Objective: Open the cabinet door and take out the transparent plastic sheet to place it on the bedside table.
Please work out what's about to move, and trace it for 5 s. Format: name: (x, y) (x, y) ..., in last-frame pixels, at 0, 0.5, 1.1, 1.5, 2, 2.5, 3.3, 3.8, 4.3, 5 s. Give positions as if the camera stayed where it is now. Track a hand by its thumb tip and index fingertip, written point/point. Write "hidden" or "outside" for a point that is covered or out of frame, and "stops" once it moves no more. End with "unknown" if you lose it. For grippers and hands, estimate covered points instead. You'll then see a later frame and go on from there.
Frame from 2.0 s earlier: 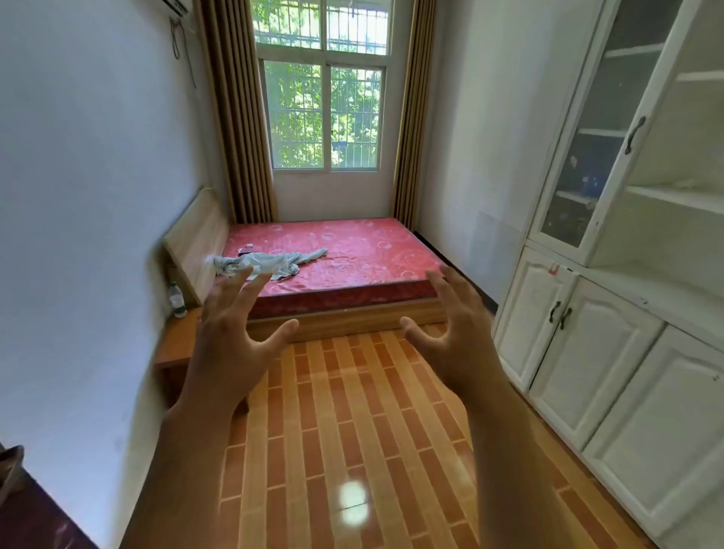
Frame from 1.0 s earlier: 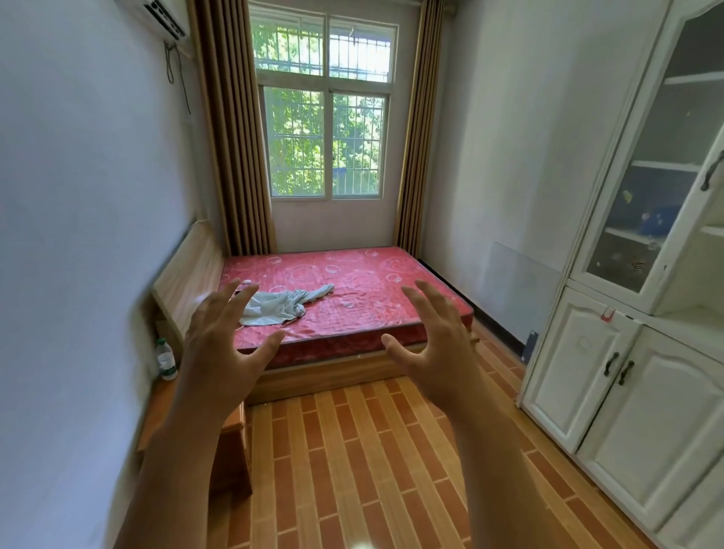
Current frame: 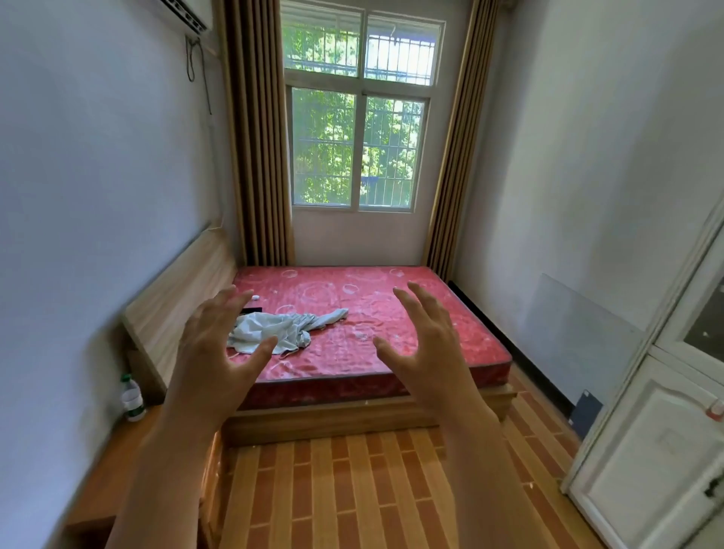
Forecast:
left hand: (273, 342)/(252, 292) (356, 296)/(346, 258) (404, 248)/(398, 226) (459, 248)/(459, 228) (530, 271)/(537, 247) (646, 279)/(653, 259) outside outside outside outside
right hand: (373, 336)/(395, 285) (429, 293)/(445, 257) (446, 254)/(462, 229) (502, 256)/(524, 237) (590, 283)/(624, 266) (721, 307)/outside outside outside outside outside

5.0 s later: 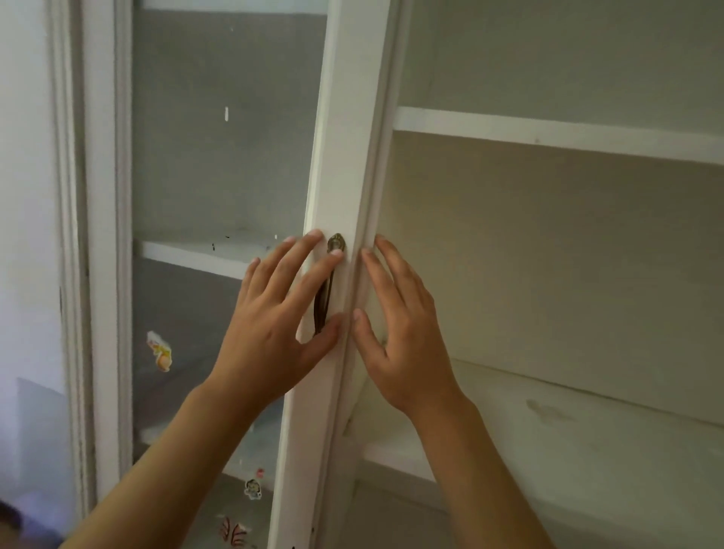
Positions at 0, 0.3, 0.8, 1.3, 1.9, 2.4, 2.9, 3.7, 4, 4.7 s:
white-framed glass cabinet door: (224, 229) (224, 229) (224, 229) (205, 241) (156, 221) (12, 200) outside outside outside outside
left hand: (341, 314)/(330, 251) (334, 310)/(331, 251) (329, 313)/(328, 251) (299, 323)/(288, 258) (201, 346)/(181, 262) outside outside outside outside outside
right hand: (360, 305)/(372, 249) (359, 301)/(372, 246) (356, 304)/(371, 248) (315, 344)/(335, 267) (239, 374)/(266, 276) (27, 428)/(79, 285) outside outside outside outside

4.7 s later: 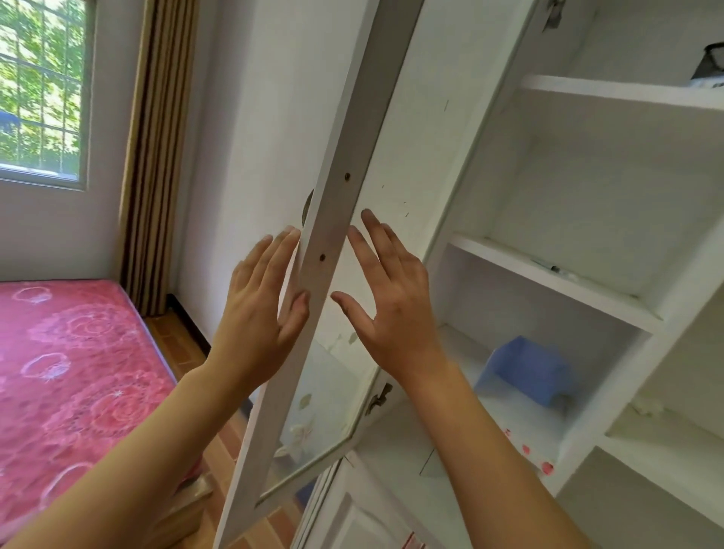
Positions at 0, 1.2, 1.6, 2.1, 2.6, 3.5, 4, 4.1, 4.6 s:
white-framed glass cabinet door: (398, 181) (356, 339) stops
transparent folded plastic sheet: (432, 462) (432, 462) (432, 462) (432, 462) (432, 462) (457, 459) (457, 462) (454, 460) (431, 455)
left hand: (309, 290)/(291, 232) (451, 443)/(434, 392) (448, 466)/(429, 424) (441, 455)/(435, 424) (453, 469)/(452, 434) (436, 463)/(444, 443) (431, 469)/(438, 449) (425, 469)/(432, 449) (391, 458)/(395, 443)
right hand: (335, 288)/(360, 227) (465, 446)/(472, 397) (463, 475)/(466, 432) (453, 471)/(460, 442) (475, 492)/(488, 462) (445, 487)/(460, 458) (440, 488)/(454, 463) (440, 490)/(454, 464) (432, 477)/(445, 454)

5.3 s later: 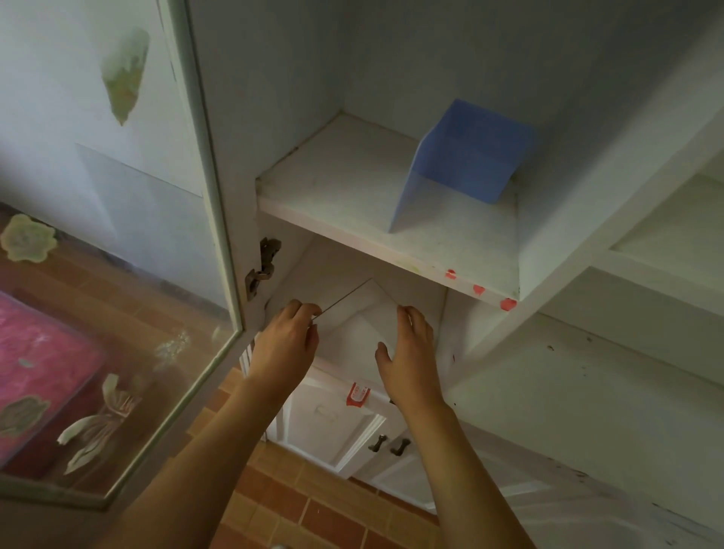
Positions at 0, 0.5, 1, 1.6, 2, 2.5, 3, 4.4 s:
transparent folded plastic sheet: (365, 298) (363, 344) (306, 498) hidden hidden hidden hidden hidden
left hand: (310, 327)/(316, 312) (290, 360)/(292, 344) (223, 507)/(220, 486) outside unknown
right hand: (381, 342)/(399, 307) (393, 351)/(375, 317) (333, 402)/(302, 381) outside unknown

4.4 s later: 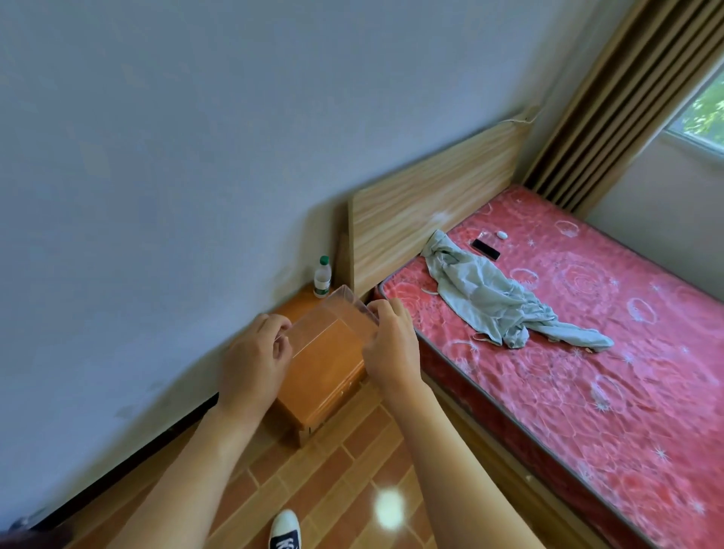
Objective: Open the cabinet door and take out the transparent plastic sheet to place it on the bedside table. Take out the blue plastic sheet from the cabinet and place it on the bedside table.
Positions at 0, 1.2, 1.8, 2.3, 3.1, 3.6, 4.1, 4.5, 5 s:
transparent folded plastic sheet: (340, 302) (308, 250) (311, 263) (304, 282) stops
left hand: (286, 340)/(288, 330) (269, 280)/(271, 274) (277, 285)/(279, 282) (275, 301)/(275, 298) (279, 299)/(278, 296) (278, 297)/(278, 293) (284, 295)/(281, 288) (309, 298)/(307, 291) (352, 296)/(353, 281)
right hand: (379, 339)/(369, 309) (337, 274)/(329, 261) (335, 286)/(331, 286) (326, 301)/(323, 297) (326, 298)/(324, 293) (326, 295)/(324, 291) (328, 299)/(329, 293) (335, 302)/(341, 294) (372, 304)/(386, 299)

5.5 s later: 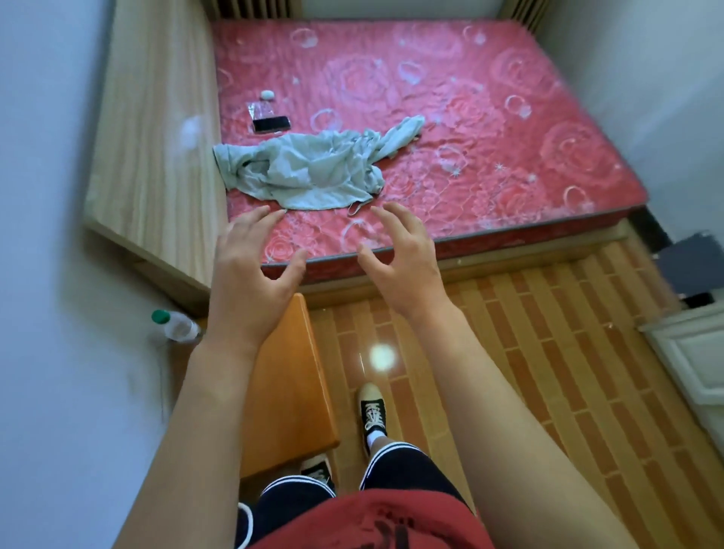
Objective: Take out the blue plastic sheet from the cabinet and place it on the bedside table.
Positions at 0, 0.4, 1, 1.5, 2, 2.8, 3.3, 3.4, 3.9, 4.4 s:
left hand: (303, 250)/(281, 211) (468, 190)/(459, 128) outside outside unknown
right hand: (359, 243)/(371, 210) (584, 210)/(610, 159) outside outside unknown

